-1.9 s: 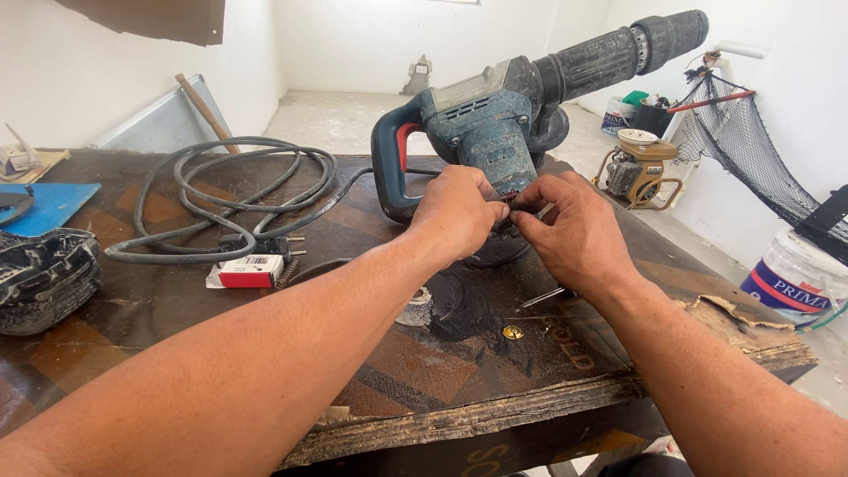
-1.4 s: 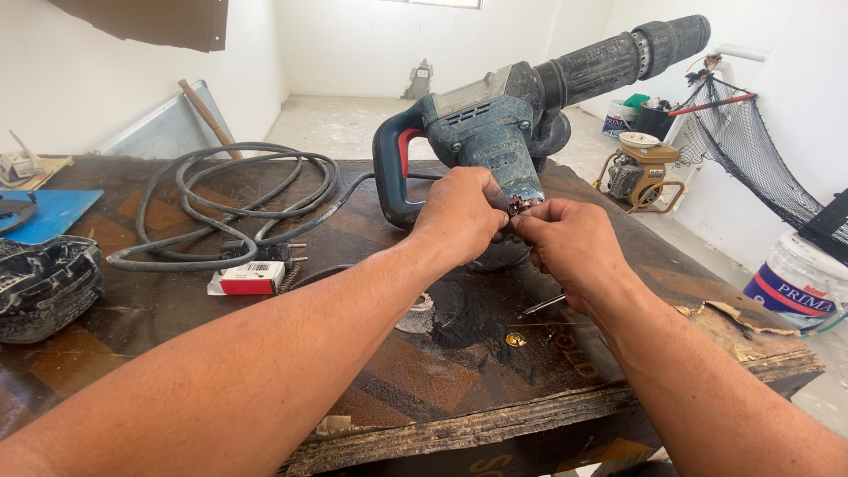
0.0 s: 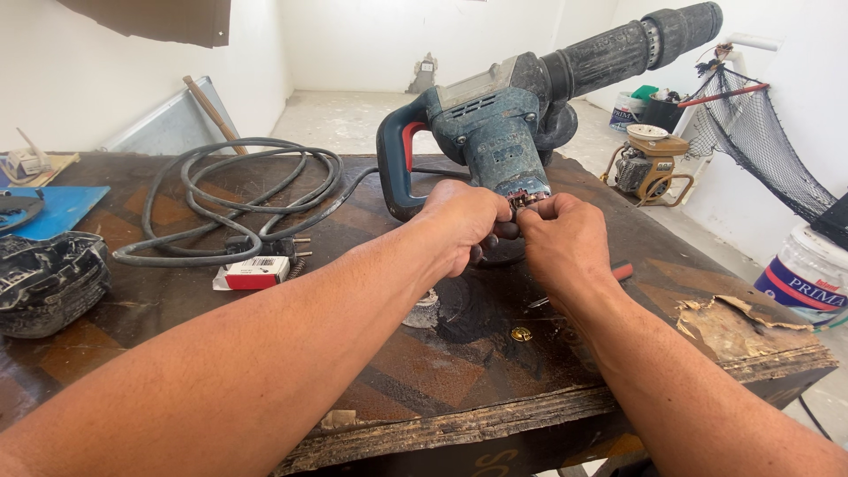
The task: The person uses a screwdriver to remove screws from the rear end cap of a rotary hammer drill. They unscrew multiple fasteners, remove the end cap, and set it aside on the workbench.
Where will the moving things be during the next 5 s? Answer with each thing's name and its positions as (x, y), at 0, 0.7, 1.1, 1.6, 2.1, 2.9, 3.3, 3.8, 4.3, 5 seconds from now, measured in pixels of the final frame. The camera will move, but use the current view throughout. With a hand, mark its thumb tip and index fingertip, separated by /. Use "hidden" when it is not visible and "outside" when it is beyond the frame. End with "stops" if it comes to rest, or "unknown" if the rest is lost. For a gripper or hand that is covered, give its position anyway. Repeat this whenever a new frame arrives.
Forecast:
left hand: (510, 212)/(507, 219) (511, 211)/(508, 219) (511, 213)/(508, 222) (510, 209)/(508, 217) (495, 203)/(478, 172) (502, 210)/(486, 161) (505, 210)/(487, 161) (505, 211)/(486, 164) (506, 208)/(485, 167) (511, 204)/(495, 183)

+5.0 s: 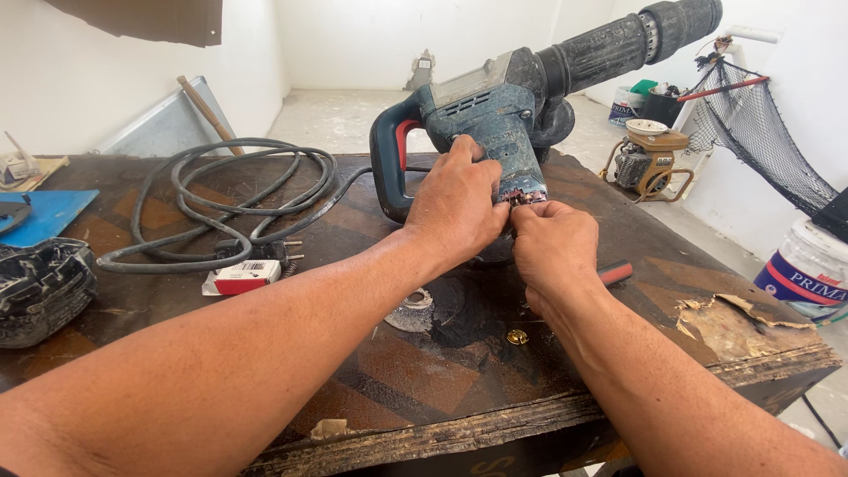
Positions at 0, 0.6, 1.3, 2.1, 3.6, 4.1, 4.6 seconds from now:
screwdriver with red and black handle: (610, 276) (610, 276) (610, 276) (554, 251) (525, 240) (516, 232) (517, 235)
left hand: (507, 207)/(491, 185) (502, 210)/(461, 161) (496, 213)/(461, 166) (499, 219)/(462, 172) (497, 214)/(460, 172) (497, 216)/(461, 172) (500, 223)/(463, 168)
right hand: (516, 208)/(511, 216) (512, 222)/(500, 221) (538, 229)/(521, 221) (558, 253)/(552, 242) (527, 248)/(540, 252) (515, 237)/(522, 262) (513, 240)/(523, 256)

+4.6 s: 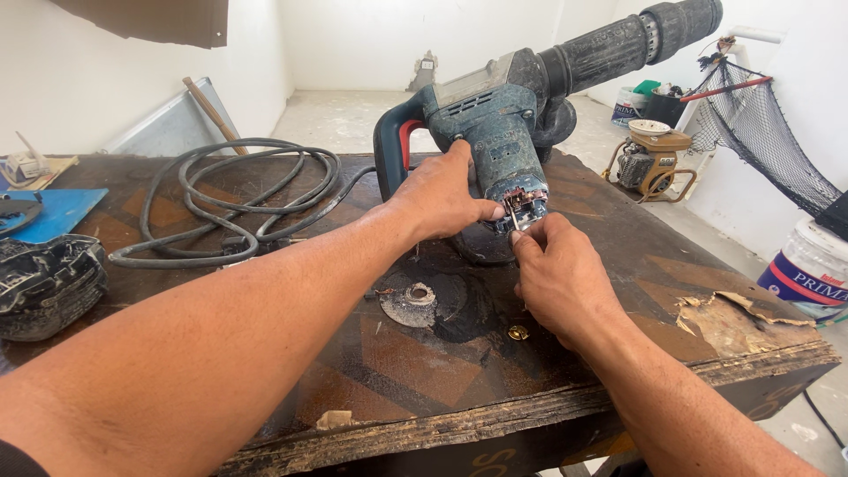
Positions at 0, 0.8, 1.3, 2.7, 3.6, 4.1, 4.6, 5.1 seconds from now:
screwdriver with red and black handle: (517, 227) (515, 225) (550, 256) (593, 294) stops
left hand: (500, 215)/(464, 162) (477, 221)/(463, 175) (504, 204)/(466, 190) (507, 220)/(462, 199) (465, 212)/(458, 184) (458, 207)/(466, 192) (443, 162)/(451, 175) (443, 196)/(438, 160)
right hand: (514, 232)/(523, 248) (513, 232)/(527, 242) (541, 266)/(561, 260) (530, 226)/(523, 193) (510, 217)/(521, 180) (488, 204)/(510, 189) (467, 149)/(519, 153) (482, 207)/(527, 130)

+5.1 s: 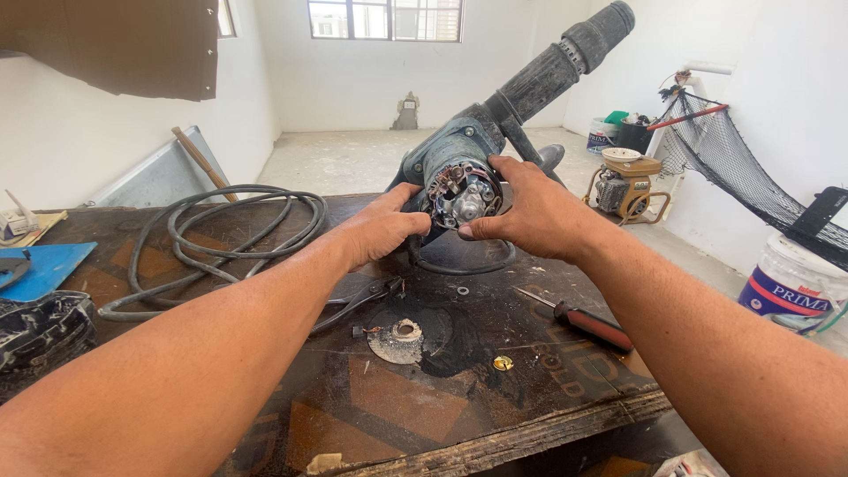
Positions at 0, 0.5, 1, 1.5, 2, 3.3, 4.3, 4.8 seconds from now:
blue-grey rotary hammer drill: (466, 143) (468, 140) (469, 137) (471, 131) stops
screwdriver with red and black handle: (575, 317) (575, 317) (575, 317) (548, 300) (555, 219) (544, 219) (545, 233) (535, 217)
left hand: (427, 227)/(421, 192) (460, 240)/(422, 188) (487, 230)/(432, 197) (494, 226)/(431, 188) (508, 212)/(479, 130) (501, 217)/(483, 136) (485, 231)/(485, 135) (485, 230)/(485, 135)
right hand: (464, 236)/(503, 160) (471, 221)/(505, 162) (492, 195)/(513, 163) (549, 313)/(567, 283) (554, 223)/(555, 219) (547, 210)/(532, 214) (552, 227)/(534, 224) (536, 206)/(521, 210)

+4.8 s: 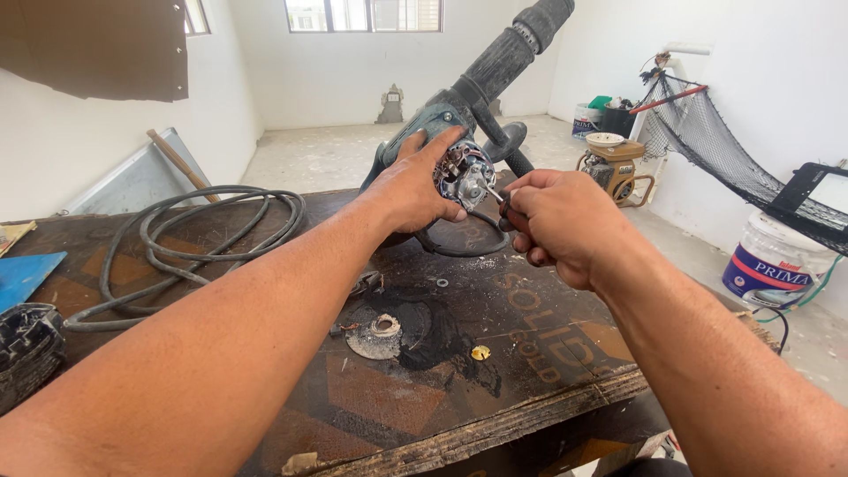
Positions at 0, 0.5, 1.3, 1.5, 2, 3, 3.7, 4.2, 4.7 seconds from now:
screwdriver with red and black handle: (509, 207) (480, 209) (499, 214) (505, 223) (502, 200) (497, 193) (498, 203) (508, 216) (502, 199)
left hand: (464, 222)/(459, 126) (463, 219)/(457, 127) (428, 193)/(430, 179) (421, 192)/(389, 216) (456, 193)/(429, 160) (476, 184)/(403, 171) (479, 183)/(439, 205) (478, 182)/(438, 203) (478, 182)/(408, 183)
right hand: (512, 196)/(498, 201) (492, 209)/(488, 210) (504, 224)/(503, 227) (506, 226)/(509, 230) (501, 213)/(502, 203) (502, 204)/(502, 198) (502, 211)/(494, 200) (509, 196)/(503, 198) (504, 189)/(499, 199)

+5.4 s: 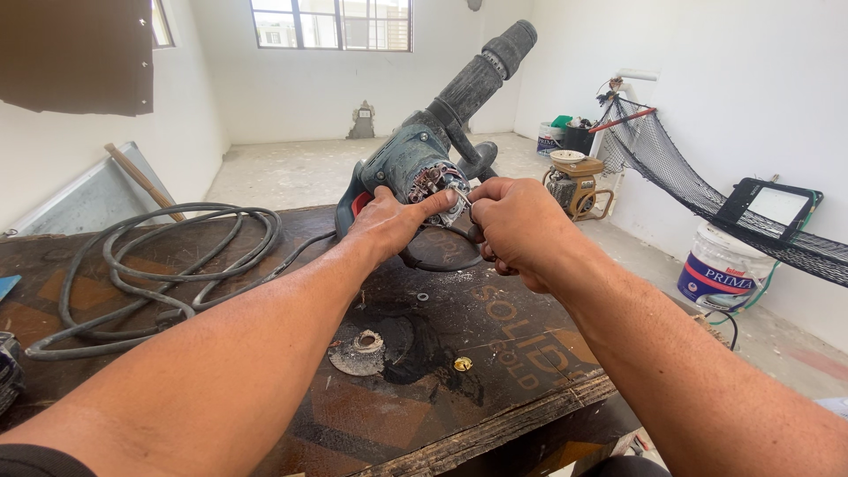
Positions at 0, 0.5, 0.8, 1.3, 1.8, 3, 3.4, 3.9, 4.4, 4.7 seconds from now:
screwdriver with red and black handle: (469, 203) (472, 200) (498, 218) (486, 206) (489, 197) (484, 211) (471, 203) (499, 219) (483, 208) hidden
right hand: (478, 208)/(462, 210) (473, 202)/(466, 195) (489, 194)/(483, 209) (488, 193)/(482, 197) (488, 185)/(483, 190) (478, 200)/(482, 215) (475, 197)/(480, 214) (481, 198)/(471, 213) (486, 195)/(488, 208) (485, 206)/(477, 199)

